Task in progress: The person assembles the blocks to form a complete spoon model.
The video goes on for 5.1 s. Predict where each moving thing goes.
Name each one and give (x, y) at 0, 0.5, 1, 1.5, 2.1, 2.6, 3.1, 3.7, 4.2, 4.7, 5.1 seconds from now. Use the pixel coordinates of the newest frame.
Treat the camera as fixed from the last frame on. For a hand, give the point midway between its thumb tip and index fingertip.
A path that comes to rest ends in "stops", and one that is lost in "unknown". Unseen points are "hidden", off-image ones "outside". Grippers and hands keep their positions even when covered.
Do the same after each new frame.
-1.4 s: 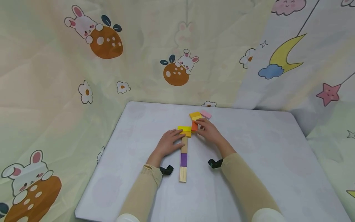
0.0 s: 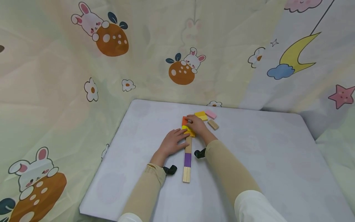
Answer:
tan wooden block: (213, 124) (213, 124) (213, 124) (213, 124) (212, 125) (212, 125) (213, 125) (198, 118) (195, 119) (210, 120) (204, 119)
golden yellow block: (200, 113) (200, 113) (200, 113) (200, 113) (200, 113) (200, 113) (200, 113) (203, 113) (205, 113) (219, 114) (218, 115)
pink block: (211, 114) (211, 114) (211, 114) (211, 114) (211, 114) (211, 114) (211, 114) (211, 114) (212, 113) (223, 113) (224, 112)
right hand: (186, 121) (186, 121) (193, 120) (217, 124) (218, 129) (215, 126) (213, 125) (198, 118) (195, 119) (210, 120) (205, 119)

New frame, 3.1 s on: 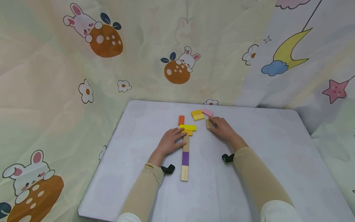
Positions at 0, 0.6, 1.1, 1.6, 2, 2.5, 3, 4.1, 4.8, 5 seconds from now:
tan wooden block: (209, 123) (194, 117) (191, 118) (206, 119) (200, 118) (196, 120) stops
pale yellow block: (199, 117) (199, 117) (199, 117) (199, 117) (199, 117) (199, 117) (199, 117) (199, 117) (213, 118) (214, 120)
golden yellow block: (197, 113) (199, 112) (201, 111) (215, 113) stops
pink block: (207, 112) (207, 112) (208, 112) (219, 111) stops
right hand: (210, 124) (195, 117) (192, 118) (206, 118) (201, 118) (196, 121) (197, 121) (200, 119) (220, 122) (220, 124)

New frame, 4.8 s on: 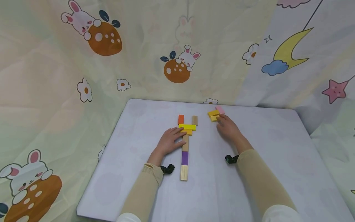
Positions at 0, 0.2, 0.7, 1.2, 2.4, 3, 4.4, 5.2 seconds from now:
pale yellow block: (215, 118) (216, 120) (216, 124) (217, 124) (205, 119) (192, 120) (186, 121) (187, 122)
right hand: (220, 121) (220, 124) (222, 124) (221, 124) (210, 120) (195, 120) (189, 121) (198, 122)

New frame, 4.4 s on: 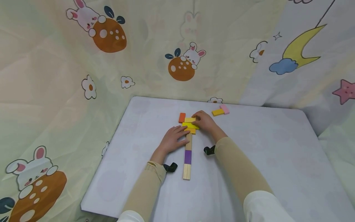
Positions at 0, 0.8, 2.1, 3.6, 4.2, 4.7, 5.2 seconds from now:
golden yellow block: (218, 112) (218, 112) (218, 112) (218, 118) (218, 118) (218, 117) (206, 113)
left hand: (191, 137) (188, 130) (187, 128) unknown
right hand: (193, 120) (202, 121) (205, 123) (224, 118) (223, 119) (223, 118) (210, 114)

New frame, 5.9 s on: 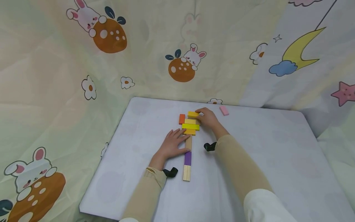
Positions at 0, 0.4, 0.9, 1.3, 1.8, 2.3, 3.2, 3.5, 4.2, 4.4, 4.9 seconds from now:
pink block: (224, 110) (224, 110) (224, 110) (224, 110) (224, 110) (223, 109) (224, 110) (224, 110) (224, 110) (222, 110) (209, 108)
right hand: (198, 114) (195, 115) (194, 116) (195, 116) (210, 113) (224, 110) (229, 112) (229, 112) (229, 112) (228, 111) (214, 108)

